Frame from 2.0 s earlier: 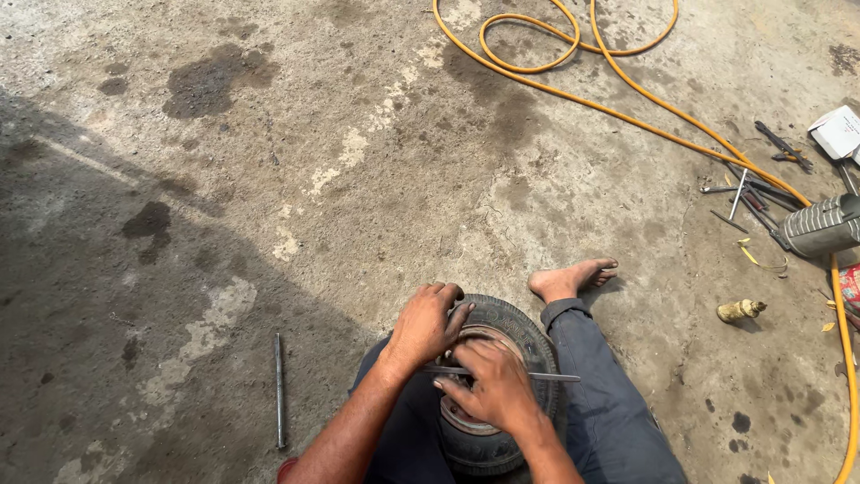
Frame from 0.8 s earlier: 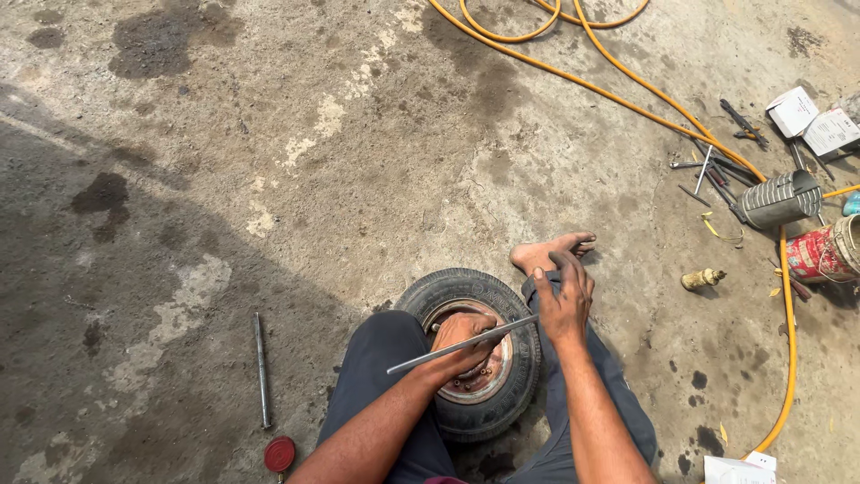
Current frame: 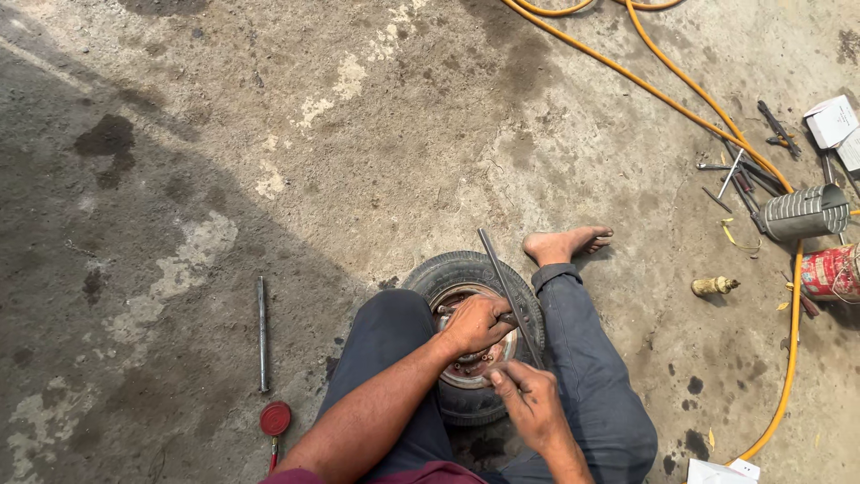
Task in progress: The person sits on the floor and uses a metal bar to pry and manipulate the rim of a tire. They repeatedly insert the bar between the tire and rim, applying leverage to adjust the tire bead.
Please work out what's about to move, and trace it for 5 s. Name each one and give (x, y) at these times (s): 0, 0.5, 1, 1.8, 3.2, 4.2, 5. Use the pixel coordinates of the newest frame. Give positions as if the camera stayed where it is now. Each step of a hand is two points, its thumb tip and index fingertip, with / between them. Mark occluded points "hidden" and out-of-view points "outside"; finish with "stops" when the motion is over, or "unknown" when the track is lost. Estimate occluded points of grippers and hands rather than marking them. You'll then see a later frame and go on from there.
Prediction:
long steel T-handle socket wrench: (513, 307) (491, 290) (495, 303) (515, 326) (516, 332) (487, 327) (455, 282)
left hand: (512, 322)/(514, 314) (501, 312)/(503, 309) (498, 303)/(490, 303) (509, 331)/(502, 323) (509, 334)/(508, 321) (500, 321)/(501, 314) (477, 288)/(457, 310)
right hand: (492, 371)/(488, 371) (456, 267)/(470, 230) (517, 361)/(522, 386) (436, 423)/(471, 429) (495, 272)/(526, 259) (570, 361)/(570, 379) (563, 370)/(556, 388)

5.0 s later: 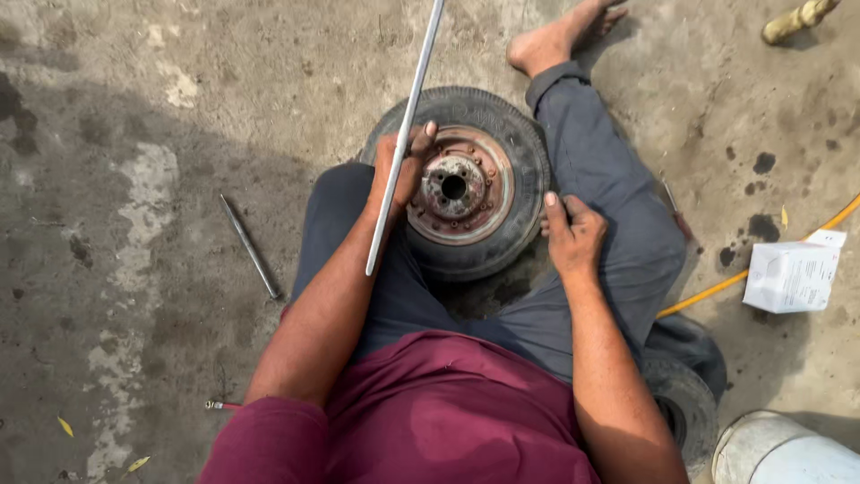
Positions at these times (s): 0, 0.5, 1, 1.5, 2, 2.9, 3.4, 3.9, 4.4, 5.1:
long steel T-handle socket wrench: (404, 128) (392, 141) (422, 147) (418, 148) (455, 198) (450, 223) (457, 210) (455, 203) (471, 173) (465, 181)
left hand: (431, 128)/(418, 161) (429, 115)/(423, 153) (458, 136)/(442, 169) (442, 147)/(438, 172) (427, 239)/(462, 266) (522, 278)/(526, 269) (458, 150)/(431, 133) (420, 261)/(401, 223) (474, 243)/(449, 221) (440, 222)/(427, 181)
right hand: (550, 196)/(548, 216) (540, 184)/(543, 207) (533, 181)/(537, 205) (526, 182)/(535, 205) (552, 126)/(528, 114) (360, 170)/(362, 116) (482, 269)/(488, 247) (507, 133)/(542, 73) (459, 190)/(451, 169) (509, 117)/(531, 73)

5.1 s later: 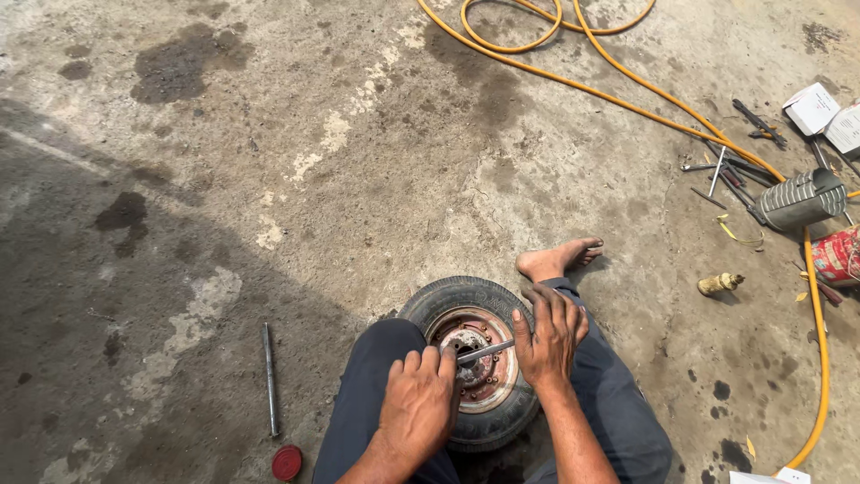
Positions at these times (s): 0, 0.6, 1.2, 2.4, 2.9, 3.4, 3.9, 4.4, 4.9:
long steel T-handle socket wrench: (476, 355) (458, 344) (506, 369) (501, 358) (483, 343) (488, 347) (479, 342) (490, 363) (476, 337)
left hand: (453, 384)/(447, 349) (498, 365)/(485, 352) (523, 420)/(506, 366) (504, 376)/(498, 376) (500, 337)/(499, 333) (501, 349)/(494, 365) (498, 346)/(485, 357) (498, 340)/(493, 342) (494, 345)/(488, 351)
right hand: (512, 314)/(528, 288) (464, 359)/(449, 329) (484, 267)/(504, 250) (460, 240)/(471, 216) (352, 369)/(368, 369) (500, 399)/(502, 443) (523, 373)/(534, 418) (383, 397)/(419, 369) (452, 410)/(488, 426)

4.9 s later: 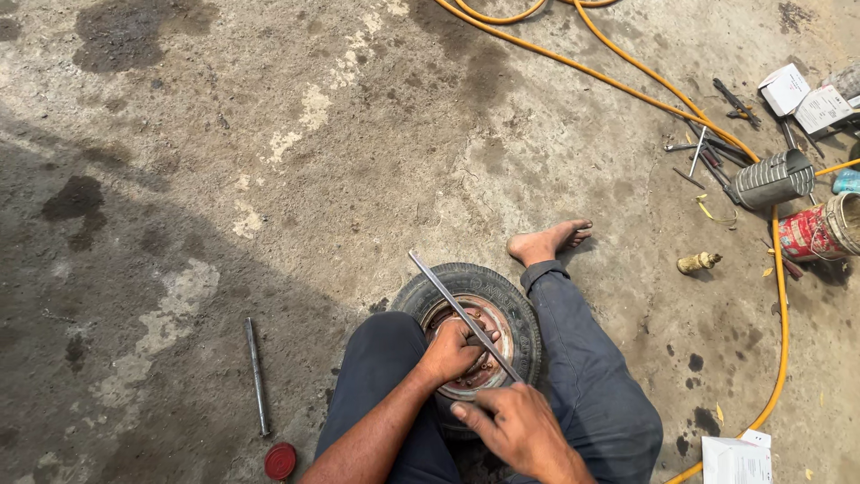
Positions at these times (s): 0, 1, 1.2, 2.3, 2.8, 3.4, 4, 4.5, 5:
long steel T-handle socket wrench: (477, 331) (497, 343) (464, 326) (496, 354) (501, 368) (494, 371) (500, 368) (486, 372) (458, 335)
left hand: (492, 338)/(486, 344) (494, 350)/(502, 339) (476, 326)/(480, 324) (498, 362)/(500, 355) (512, 371)/(494, 370) (505, 371)/(489, 371) (490, 380)/(489, 373) (485, 373)/(487, 363) (477, 345)/(479, 342)
right hand: (457, 408)/(492, 422) (412, 322)/(441, 299) (420, 465)/(446, 458) (457, 314)/(490, 290) (551, 339)/(559, 357) (532, 364)/(553, 391) (516, 375)/(525, 346) (483, 422)/(481, 387) (586, 389)/(579, 390)

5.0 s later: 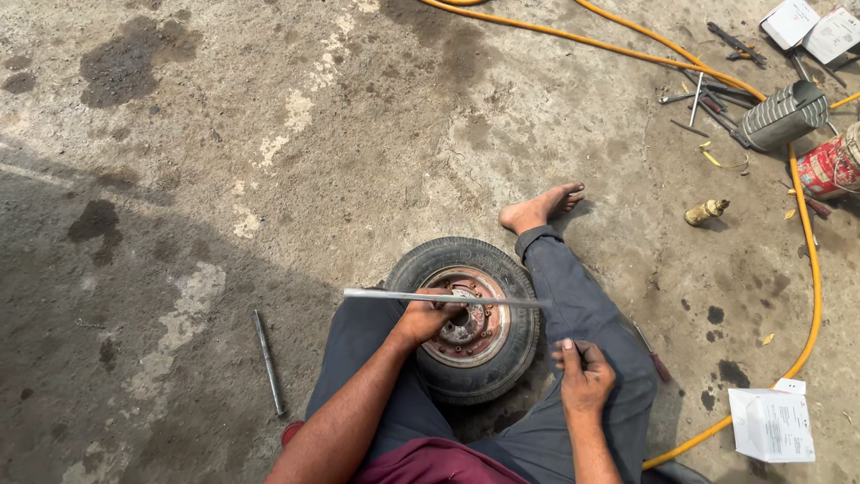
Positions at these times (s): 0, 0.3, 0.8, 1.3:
long steel T-handle socket wrench: (446, 298) (397, 275) (420, 297) (434, 314)
left hand: (464, 306)/(467, 303) (433, 273)/(434, 294) (449, 294)/(446, 313) (464, 323)/(464, 332)
right hand: (570, 335)/(565, 336) (546, 331)/(544, 338) (536, 325)/(533, 333) (529, 325)/(523, 336)

